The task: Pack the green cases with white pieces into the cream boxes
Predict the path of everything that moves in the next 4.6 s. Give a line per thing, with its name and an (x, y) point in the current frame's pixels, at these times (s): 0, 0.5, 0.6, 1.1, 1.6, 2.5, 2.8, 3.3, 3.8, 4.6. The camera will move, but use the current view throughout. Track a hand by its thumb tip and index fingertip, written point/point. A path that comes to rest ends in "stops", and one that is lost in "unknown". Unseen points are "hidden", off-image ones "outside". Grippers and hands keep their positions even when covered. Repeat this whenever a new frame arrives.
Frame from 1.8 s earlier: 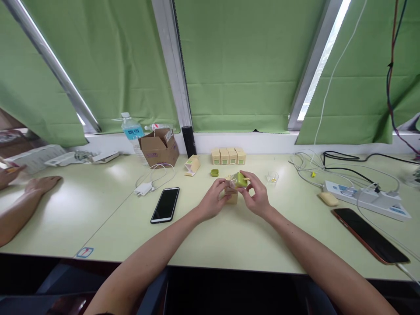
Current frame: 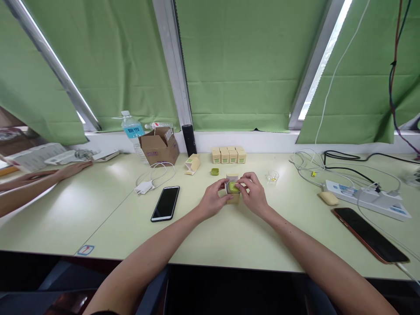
small cream cardboard box: (232, 194) (232, 194) (232, 194) (231, 195) (230, 195) (230, 196) (230, 195) (231, 194) (234, 188) (234, 185)
left hand: (233, 196)/(230, 182) (233, 196)/(230, 181) (232, 196)/(229, 181) (225, 185)/(223, 179) (227, 189)/(228, 186) (225, 191)/(226, 193) (225, 192)/(226, 194) (221, 191)/(227, 193) (220, 198)/(230, 189) (227, 208)/(236, 214)
right hand: (238, 184)/(236, 186) (235, 186)/(233, 188) (237, 183)/(234, 185) (236, 185)/(239, 179) (235, 189)/(232, 186) (238, 192)/(235, 194) (238, 192)/(236, 196) (238, 191)/(240, 200) (242, 181)/(240, 185) (238, 191)/(237, 178)

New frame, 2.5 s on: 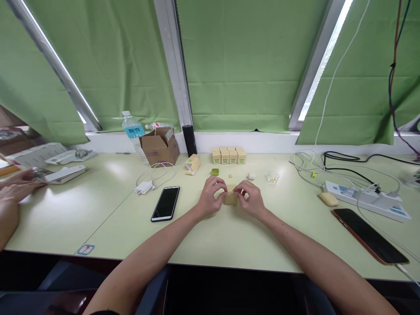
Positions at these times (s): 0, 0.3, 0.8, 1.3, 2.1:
small cream cardboard box: (230, 196) (230, 195) (231, 195) (234, 188) (234, 185)
left hand: (225, 192)/(226, 193) (225, 192)/(226, 194) (221, 192)/(227, 193) (220, 198)/(230, 190) (227, 208)/(236, 215)
right hand: (238, 192)/(235, 195) (238, 193)/(236, 196) (238, 191)/(240, 200) (242, 182)/(240, 185) (237, 192)/(237, 178)

